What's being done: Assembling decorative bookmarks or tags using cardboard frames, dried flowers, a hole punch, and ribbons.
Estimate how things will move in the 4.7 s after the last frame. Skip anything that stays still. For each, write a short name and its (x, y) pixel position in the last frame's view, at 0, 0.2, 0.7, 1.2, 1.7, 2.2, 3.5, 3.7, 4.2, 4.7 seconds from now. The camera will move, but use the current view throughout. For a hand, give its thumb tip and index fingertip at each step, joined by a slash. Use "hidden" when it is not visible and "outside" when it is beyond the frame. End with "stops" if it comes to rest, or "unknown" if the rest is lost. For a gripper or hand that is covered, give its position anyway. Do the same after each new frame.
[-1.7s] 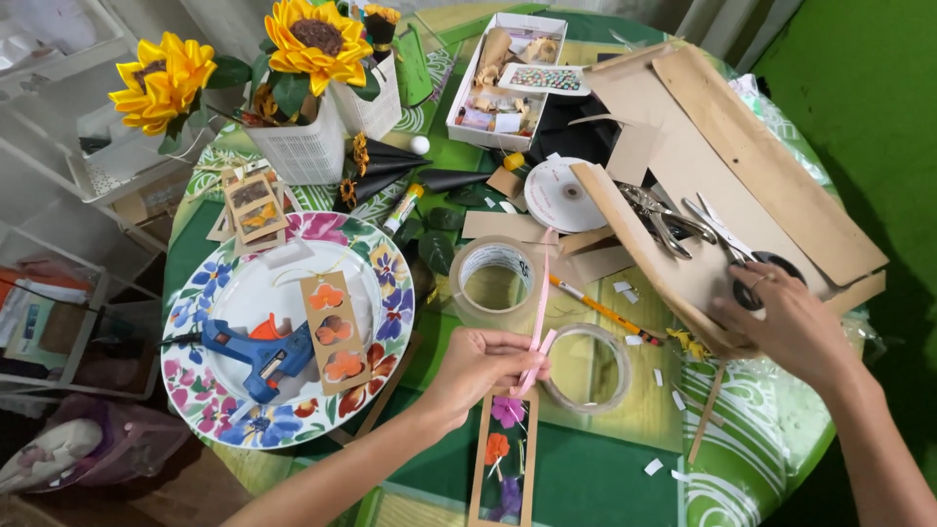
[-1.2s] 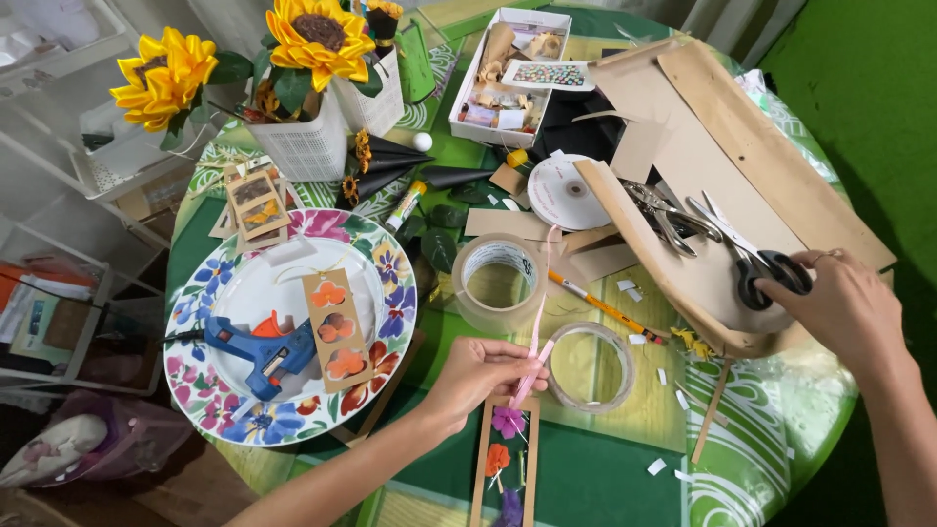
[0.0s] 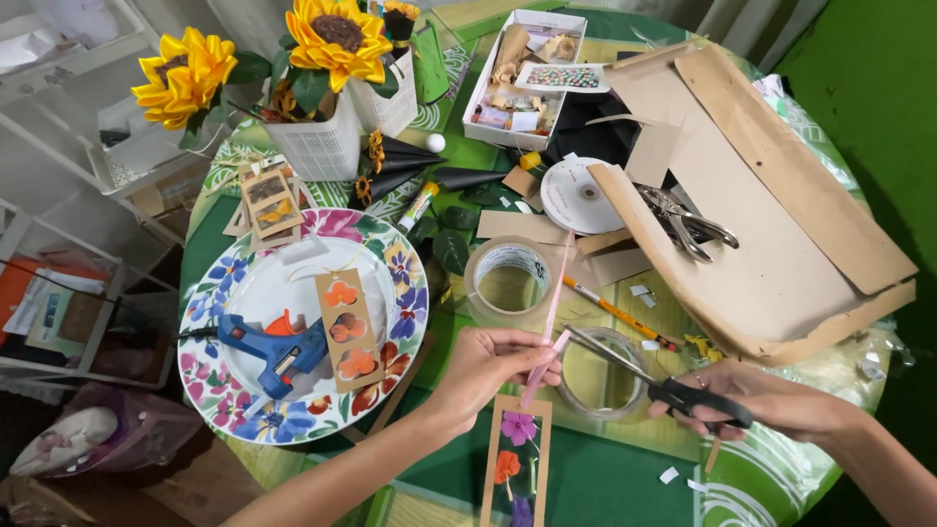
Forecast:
black-handled scissors: (662, 388) (633, 368) (617, 350) (616, 348) (646, 365) stops
cardboard bookmark with pink, orange and purple flowers: (515, 467) (517, 465) (514, 461) (515, 462) (512, 437) (531, 457) (537, 435) (535, 427) (562, 399) (556, 397)
pink ribbon piece: (545, 363) (545, 362) (538, 357) (538, 357) (534, 335) (572, 359) (563, 367) (564, 366) (574, 362) (562, 387)
left hand: (554, 358)/(558, 343) (554, 360)/(558, 346) (548, 354)/(552, 333) (547, 356)/(547, 325) (537, 342)/(539, 318) (576, 362)/(579, 334) (563, 397)/(535, 391) (558, 389)/(542, 385) (549, 384)/(535, 404) (546, 400)/(536, 387)
right hand: (696, 412)/(652, 419) (669, 393)/(627, 402) (649, 382)/(612, 380) (645, 381)/(617, 388) (680, 404)/(669, 354) (596, 395)/(571, 367) (570, 377)/(565, 368) (574, 361)/(569, 374) (575, 367)/(571, 373) (589, 400)/(575, 395)

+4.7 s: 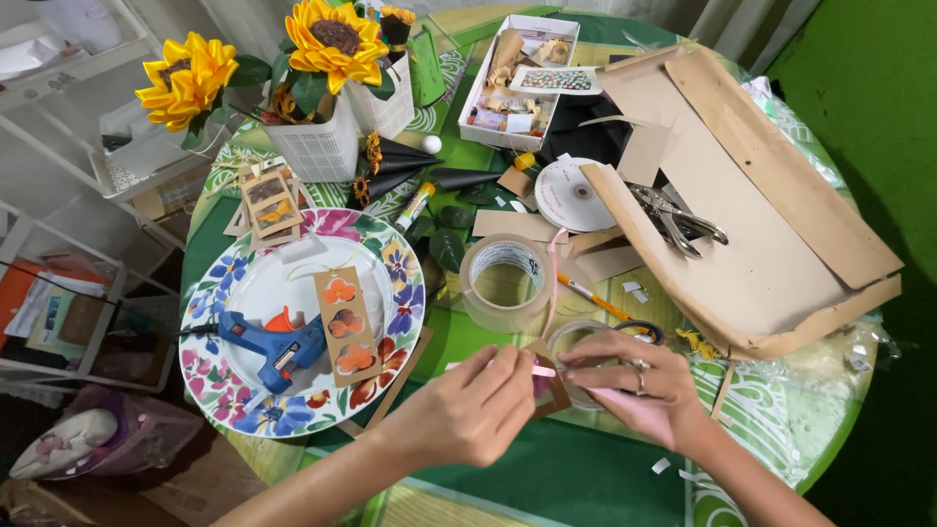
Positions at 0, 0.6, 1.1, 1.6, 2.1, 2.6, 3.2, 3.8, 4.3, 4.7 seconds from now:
cardboard bookmark with pink, orange and purple flowers: (545, 384) (569, 376) (566, 382) (565, 385) (557, 372) (560, 376) (569, 383) (555, 376) stops
pink ribbon piece: (550, 373) (572, 354) (577, 357) (590, 331) (583, 333) (568, 333) (571, 329) (556, 328) (575, 361) (572, 371)
left hand: (534, 385)/(525, 373) (554, 359)/(553, 359) (572, 349)/(582, 351) (571, 355)/(581, 343) (559, 339)/(556, 287) (562, 337)/(583, 332) (589, 365)/(583, 370) (563, 341)/(578, 340) (575, 380)/(572, 363) (567, 377)/(573, 375)
right hand: (577, 387)/(563, 381) (604, 334)/(587, 340) (607, 338)/(594, 339) (604, 331)/(590, 329) (623, 328)/(614, 330) (612, 320)/(600, 331) (571, 339)/(553, 340) (591, 333)/(588, 318) (630, 382)/(596, 348) (572, 363)/(571, 346)

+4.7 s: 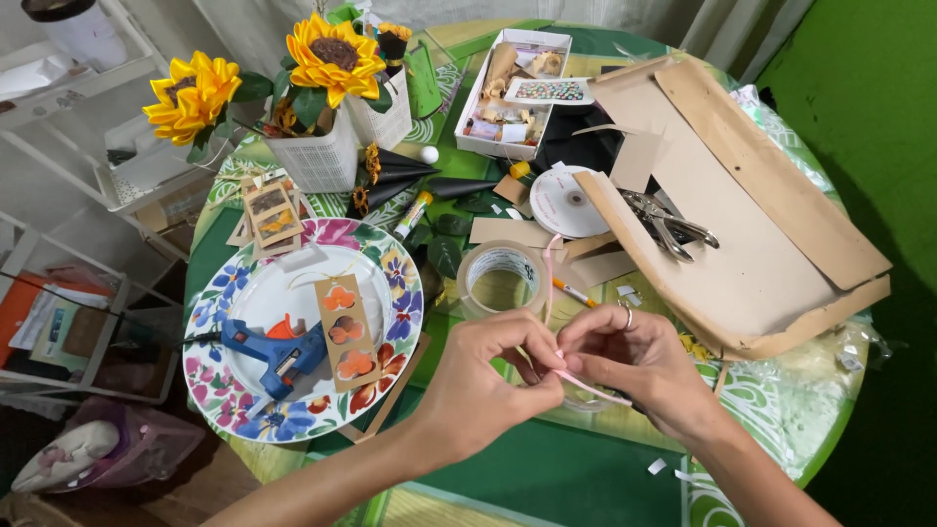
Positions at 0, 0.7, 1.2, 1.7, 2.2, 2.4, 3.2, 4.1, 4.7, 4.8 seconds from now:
cardboard bookmark with pink, orange and purple flowers: (544, 375) (549, 377) (559, 369) (556, 374) (556, 404) (530, 423) (551, 464) (526, 441) (529, 427) (530, 423)
pink ribbon piece: (565, 372) (566, 371) (574, 330) (565, 351) (567, 371) (568, 383) (559, 379) (556, 368) stops
left hand: (559, 378)/(565, 375) (561, 351)/(567, 343) (552, 355)/(555, 349) (547, 386)/(549, 381) (592, 450)/(557, 397) (575, 433)/(553, 321) (552, 396)/(562, 372) (548, 392)/(525, 297) (545, 388)/(522, 310) (546, 390)/(535, 324)
right hand: (565, 365)/(564, 348) (559, 350)/(549, 343) (603, 303)/(594, 300) (587, 299)/(580, 313) (575, 311)/(577, 324) (561, 331)/(558, 335) (587, 413)/(565, 392) (566, 343)/(555, 336) (555, 400)/(540, 391) (552, 394)/(539, 391)

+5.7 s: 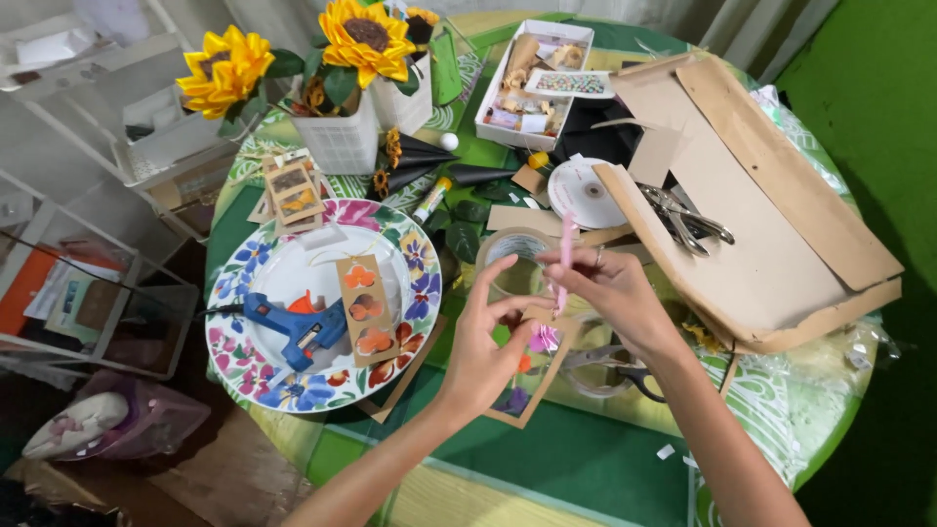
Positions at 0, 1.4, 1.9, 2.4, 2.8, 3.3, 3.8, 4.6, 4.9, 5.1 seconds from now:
cardboard bookmark with pink, orange and purple flowers: (527, 366) (530, 378) (528, 390) (536, 347) (525, 350) (522, 357) (519, 359) (515, 370) (520, 340) (546, 304)
pink ribbon piece: (564, 278) (565, 290) (564, 293) (506, 280) (512, 282) (510, 288) (504, 287) (505, 292) (521, 273) (562, 231)
left hand: (534, 327)/(517, 258) (558, 328)/(556, 323) (567, 336)/(557, 359) (521, 297)/(526, 308) (539, 311)/(535, 316) (526, 305)/(527, 306) (519, 303)/(522, 308) (520, 303)/(521, 314) (522, 305)/(526, 305) (549, 326)/(553, 332)
right hand: (542, 267)/(539, 263) (562, 282)/(569, 286) (558, 282)/(568, 285) (581, 260)/(545, 289) (542, 313)/(540, 298) (541, 320)/(536, 302) (541, 324)/(529, 306) (537, 315)/(530, 320) (551, 309)/(547, 305) (574, 269)/(578, 271)

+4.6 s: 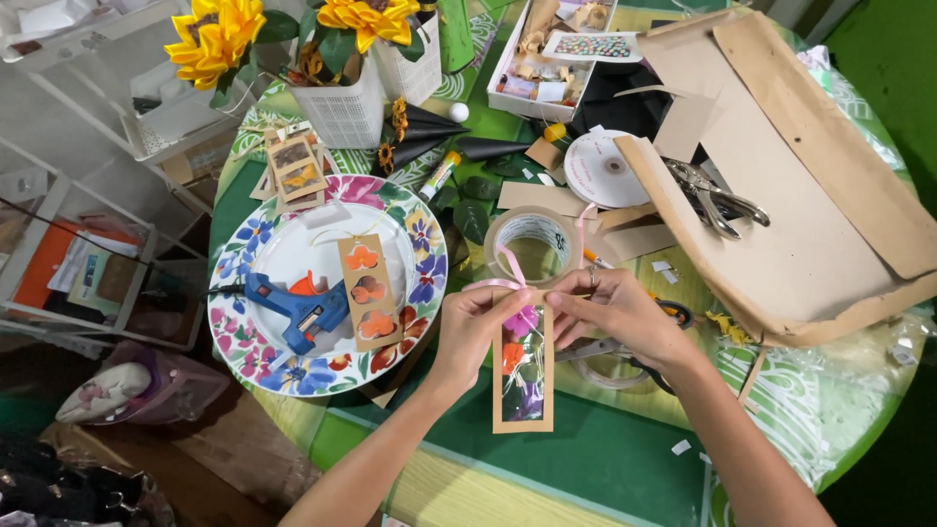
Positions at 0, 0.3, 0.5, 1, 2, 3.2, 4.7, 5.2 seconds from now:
cardboard bookmark with pink, orange and purple flowers: (523, 362) (529, 330) (558, 292) (562, 292) (562, 311) (642, 159) (687, 146) (682, 148)
pink ribbon piece: (514, 278) (532, 258) (578, 213) (580, 215) (573, 245) (658, 87) (674, 77) (668, 76)
stack of cardboard flower bookmarks: (294, 167) (294, 167) (294, 167) (294, 167) (294, 167) (294, 167) (288, 143) (293, 141)
left hand: (530, 291)/(531, 301) (532, 293)/(537, 292) (561, 316)/(565, 322) (573, 335)/(569, 337) (556, 312)/(560, 304) (513, 272)/(529, 252) (304, 145)/(263, 154) (304, 141)/(236, 133)
right hand: (547, 304)/(541, 309) (563, 298)/(559, 293) (589, 255)/(594, 257) (590, 253)/(594, 258) (566, 281)/(573, 294) (657, 192)/(652, 188) (701, 170)/(688, 178) (699, 168)/(691, 180)

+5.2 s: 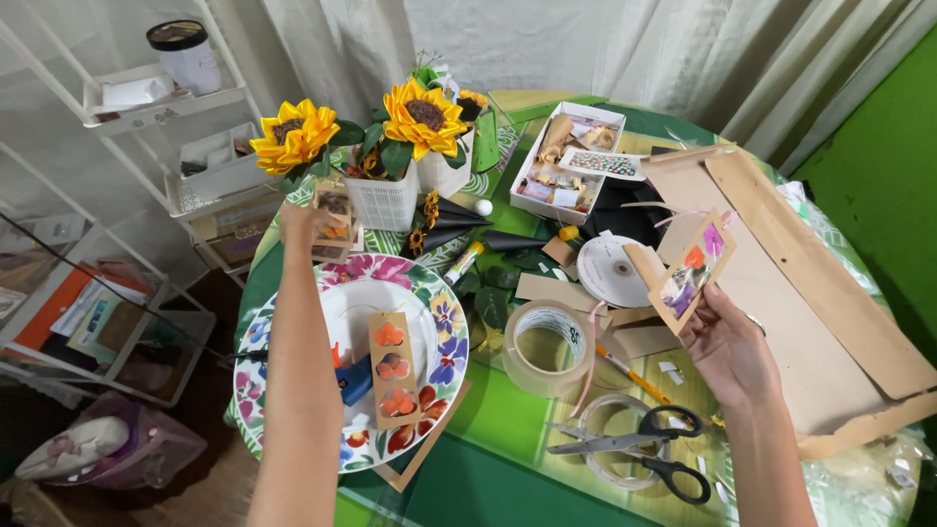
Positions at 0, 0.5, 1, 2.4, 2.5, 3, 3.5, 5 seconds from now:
cardboard bookmark with pink, orange and purple flowers: (693, 269) (689, 273) (694, 271) (638, 294) (627, 300) (610, 310) (609, 318) (653, 300)
pink ribbon piece: (679, 209) (674, 214) (675, 212) (666, 215) (640, 221) (631, 230) (631, 236) (671, 222)
stack of cardboard flower bookmarks: (331, 221) (316, 218) (329, 218) (580, 302) (573, 307) (563, 311) (559, 309) (573, 300)
left hand: (341, 222)/(280, 210) (314, 201)/(305, 208) (338, 202)/(314, 212) (606, 282)/(599, 267) (575, 291)/(573, 281) (602, 314)/(577, 297) (591, 319)/(578, 302) (594, 343)/(575, 312)
right hand: (709, 288)/(701, 298) (706, 289)/(697, 291) (708, 289)/(696, 291) (645, 318)/(653, 314) (631, 317)/(636, 309) (606, 331)/(611, 324) (605, 330)/(610, 331) (659, 316)/(652, 302)

